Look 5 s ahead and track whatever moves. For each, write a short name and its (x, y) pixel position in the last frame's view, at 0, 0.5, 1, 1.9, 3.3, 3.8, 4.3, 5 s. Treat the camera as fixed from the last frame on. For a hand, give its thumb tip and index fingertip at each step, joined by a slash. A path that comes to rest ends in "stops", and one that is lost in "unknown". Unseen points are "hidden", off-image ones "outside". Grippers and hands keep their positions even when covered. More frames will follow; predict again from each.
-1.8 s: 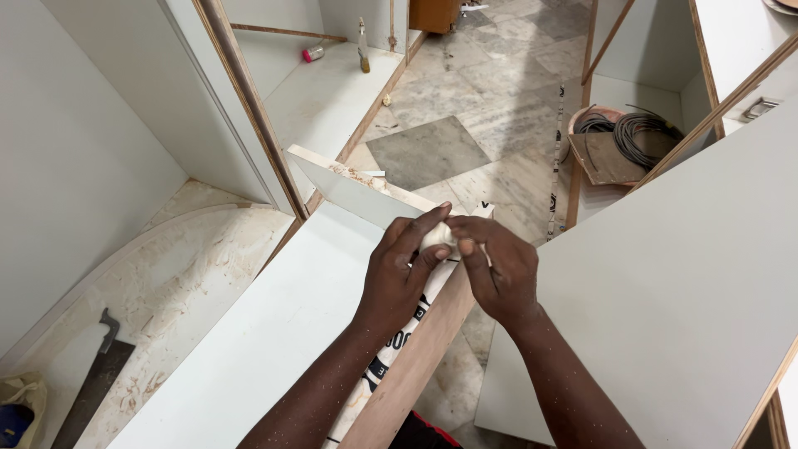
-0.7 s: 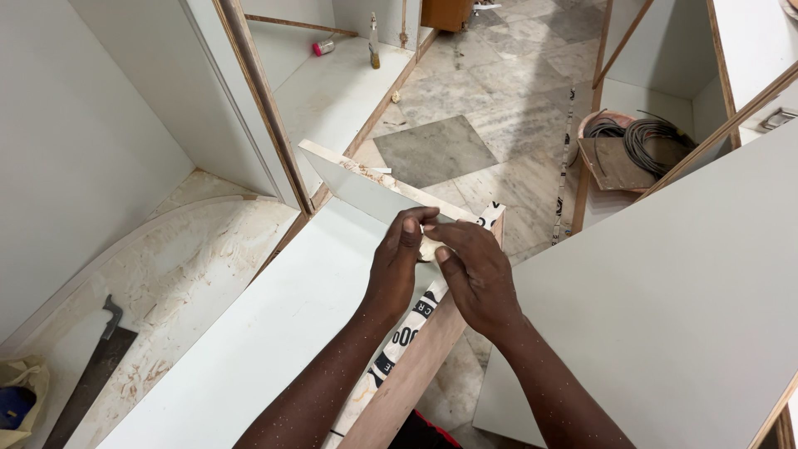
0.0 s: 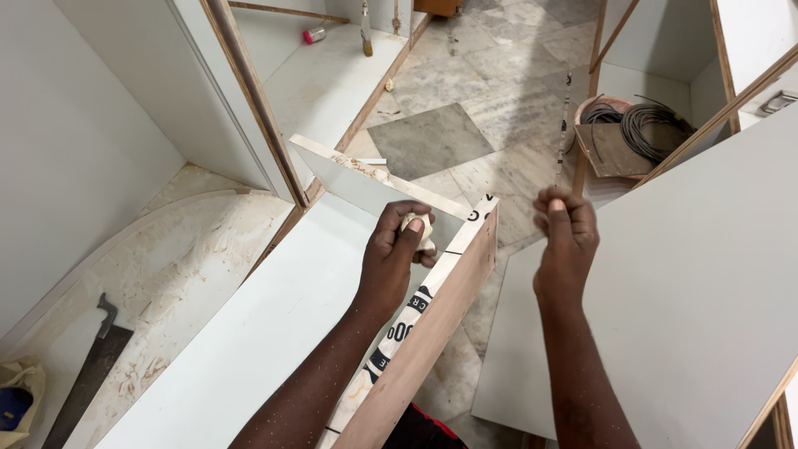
long plywood drawer with white interior: (315, 344) (318, 343) (320, 350) (317, 361) outside outside outside outside
crumpled wad of masking tape: (420, 232) (425, 235) (430, 238) (386, 229) outside outside outside outside
left hand: (418, 222)/(427, 213) (429, 226)/(436, 223) (433, 230)/(439, 226) (388, 217)/(395, 213) outside outside outside outside
right hand: (550, 208)/(544, 200) (501, 259)/(486, 262) (381, 438)/(354, 425) outside (283, 397)/(287, 360) (276, 412)/(282, 373) (264, 391)/(268, 356) (266, 363)/(265, 333)

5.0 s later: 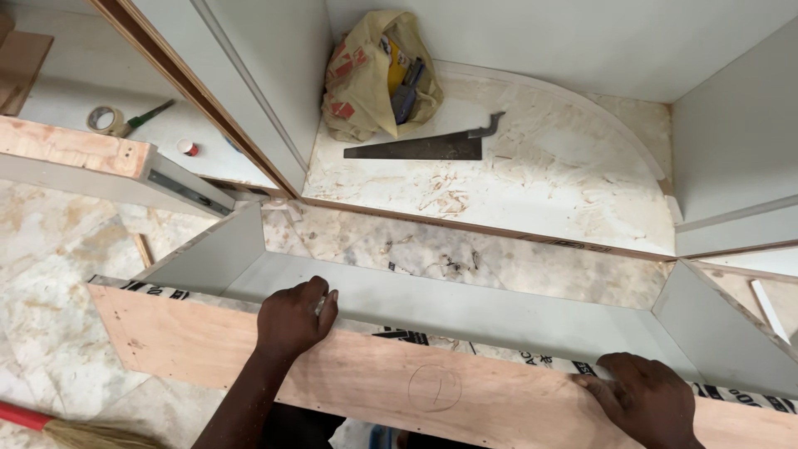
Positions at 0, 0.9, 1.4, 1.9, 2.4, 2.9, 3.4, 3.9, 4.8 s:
long plywood drawer with white interior: (436, 358) (445, 342) (448, 329) (453, 317) (457, 311) (459, 287) (470, 264) (476, 233) (473, 217)
crumpled wad of masking tape: (319, 304) (342, 280) (354, 260) (368, 243) (373, 236) (379, 207) (389, 181) (348, 282) (352, 257)
left hand: (333, 294)/(320, 297) (355, 270)/(342, 274) (367, 252)/(354, 256) (379, 238)/(365, 241) (384, 232)/(369, 236) (389, 204)/(375, 203) (399, 176)/(392, 168) (338, 257)/(345, 266) (358, 237)/(359, 248)
right hand: (576, 379)/(605, 365) (575, 356)/(598, 349) (580, 341)/(599, 339) (579, 326)/(600, 329) (579, 311)/(594, 313) (575, 275)/(585, 278) (575, 235)/(579, 234) (573, 207)/(574, 205) (580, 198)/(580, 194)

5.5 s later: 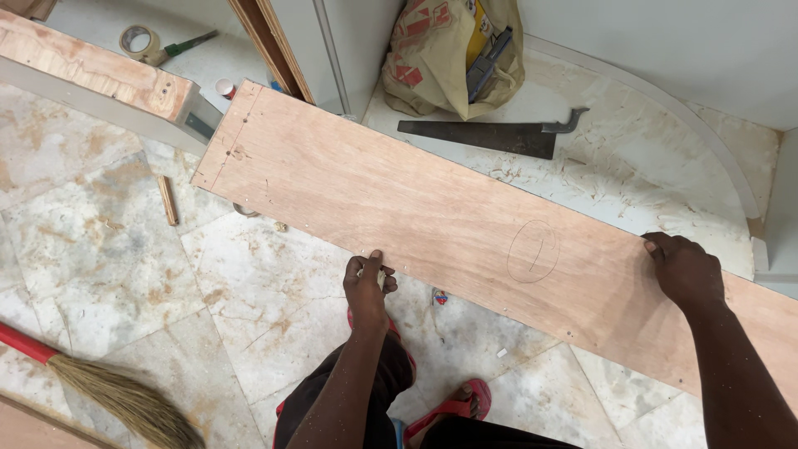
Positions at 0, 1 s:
long plywood drawer with white interior: (524, 247) (464, 218)
crumpled wad of masking tape: (372, 276) (391, 240)
left hand: (377, 251)/(377, 266) (398, 243)/(386, 221)
right hand: (651, 244)/(648, 241) (466, 285)/(471, 235)

